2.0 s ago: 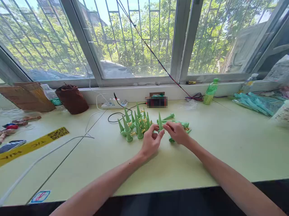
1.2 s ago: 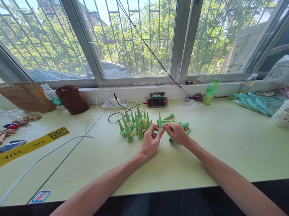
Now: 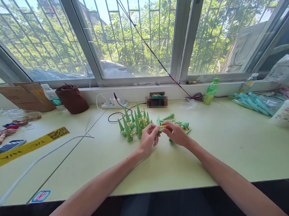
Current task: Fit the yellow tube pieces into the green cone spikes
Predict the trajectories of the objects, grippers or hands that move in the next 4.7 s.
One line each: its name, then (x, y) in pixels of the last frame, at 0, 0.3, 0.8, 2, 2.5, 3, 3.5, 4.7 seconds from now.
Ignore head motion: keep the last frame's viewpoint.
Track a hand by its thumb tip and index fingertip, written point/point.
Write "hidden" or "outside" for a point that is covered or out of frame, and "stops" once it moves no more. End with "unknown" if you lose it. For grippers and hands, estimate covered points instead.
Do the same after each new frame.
left hand: (159, 125)/(158, 132) (161, 126)/(159, 132) (164, 130)/(160, 132) (164, 128)/(160, 132) (163, 127)/(160, 131) (165, 132)/(161, 132) (165, 133)/(162, 131) (164, 130)/(162, 134)
right hand: (162, 129)/(162, 129) (162, 128)/(163, 131) (164, 126)/(170, 134) (163, 127)/(171, 133) (164, 126)/(170, 133) (165, 125)/(169, 133) (165, 123)/(169, 133) (163, 127)/(169, 135)

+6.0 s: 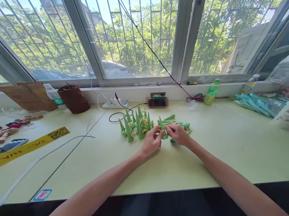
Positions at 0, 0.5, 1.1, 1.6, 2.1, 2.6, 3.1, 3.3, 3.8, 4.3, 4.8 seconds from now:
right hand: (165, 127)/(172, 135) (165, 127)/(172, 135) (165, 128)/(173, 134) (162, 131)/(173, 135) (159, 133)/(171, 136) (159, 134)/(170, 137) (158, 135)/(172, 138) (158, 136)/(172, 139) (159, 135)/(172, 139) (159, 134)/(172, 138) (164, 125)/(173, 133)

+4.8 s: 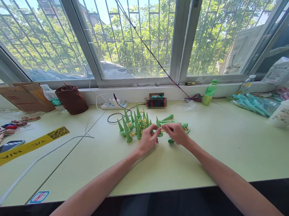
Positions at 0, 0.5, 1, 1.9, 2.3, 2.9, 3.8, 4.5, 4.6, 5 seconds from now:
green cone spike: (159, 127) (159, 132) stops
left hand: (163, 129)/(160, 132) (162, 134)/(160, 135) (161, 132)/(160, 131) (164, 135)/(164, 136) (167, 143)/(170, 145) (168, 144)/(170, 148) (168, 145)/(169, 148) (166, 142)/(167, 146) (166, 142)/(167, 145) (165, 137)/(167, 137)
right hand: (162, 125)/(171, 133) (167, 121)/(171, 130) (167, 124)/(166, 126) (167, 129)/(163, 127) (167, 130)/(162, 129) (169, 129)/(164, 127) (170, 129)/(166, 126) (169, 129)/(166, 127) (169, 129)/(166, 127) (167, 126)/(165, 124)

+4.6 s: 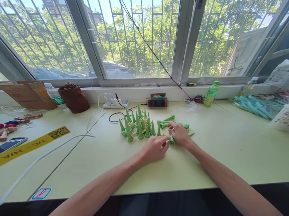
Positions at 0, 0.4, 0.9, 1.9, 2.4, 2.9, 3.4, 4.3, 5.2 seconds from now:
small yellow tube piece: (163, 134) (163, 134) (163, 134) (163, 134) (163, 134) (163, 134) (164, 134) (160, 129) (161, 130)
small yellow tube piece: (170, 129) (169, 126) (163, 127) (161, 126) (165, 123) (167, 120) (166, 122) (165, 124) (163, 127)
left hand: (167, 142)/(168, 146) (166, 138)/(168, 137) (164, 133)/(164, 130) (159, 129)/(161, 130) (159, 128)/(157, 132) (160, 131)/(160, 129) (161, 131)/(159, 136) (159, 127)/(155, 133) (159, 127)/(155, 134)
right hand: (170, 129)/(167, 128) (168, 126)/(166, 125) (165, 125)/(164, 126) (162, 130)/(158, 129) (166, 124)/(164, 124) (168, 122)/(166, 122) (167, 123)/(166, 124) (166, 123)/(167, 129) (163, 126)/(163, 130)

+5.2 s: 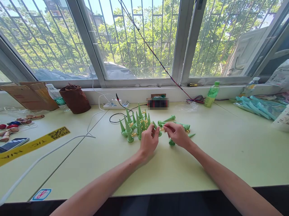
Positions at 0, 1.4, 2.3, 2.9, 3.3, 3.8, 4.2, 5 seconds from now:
green cone spike: (157, 129) (158, 130) (161, 128) (164, 132) (162, 131) (162, 126) (162, 130) (163, 128)
left hand: (160, 128)/(155, 135) (160, 128)/(155, 135) (160, 127)/(162, 137) (165, 130)/(165, 140) (163, 133)/(163, 139) (161, 129)/(161, 133) (161, 127)/(162, 137) (164, 133)/(166, 135)

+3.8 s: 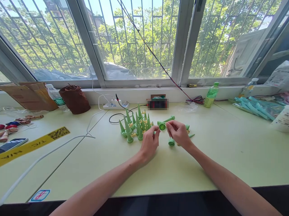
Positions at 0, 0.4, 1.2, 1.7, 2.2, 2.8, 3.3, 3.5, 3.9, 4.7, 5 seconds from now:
small yellow tube piece: (166, 124) (163, 127) (165, 126) (163, 130) (163, 130) (164, 132) (165, 134) (165, 134) (165, 133) (165, 132) (164, 129)
left hand: (160, 130)/(161, 133) (160, 127)/(162, 137) (164, 133)/(165, 135) (164, 132)/(164, 141) (164, 131)/(163, 140) (164, 130)/(161, 136) (165, 132)/(164, 139) (165, 132)/(164, 139) (165, 132)/(165, 139) (164, 130)/(163, 137) (162, 128)/(161, 133)
right hand: (166, 124)/(166, 128) (164, 126)/(164, 131) (164, 125)/(168, 132) (163, 128)/(166, 133) (164, 128)/(166, 133) (162, 130)/(164, 132) (161, 134)/(166, 136) (161, 135)/(166, 137) unknown

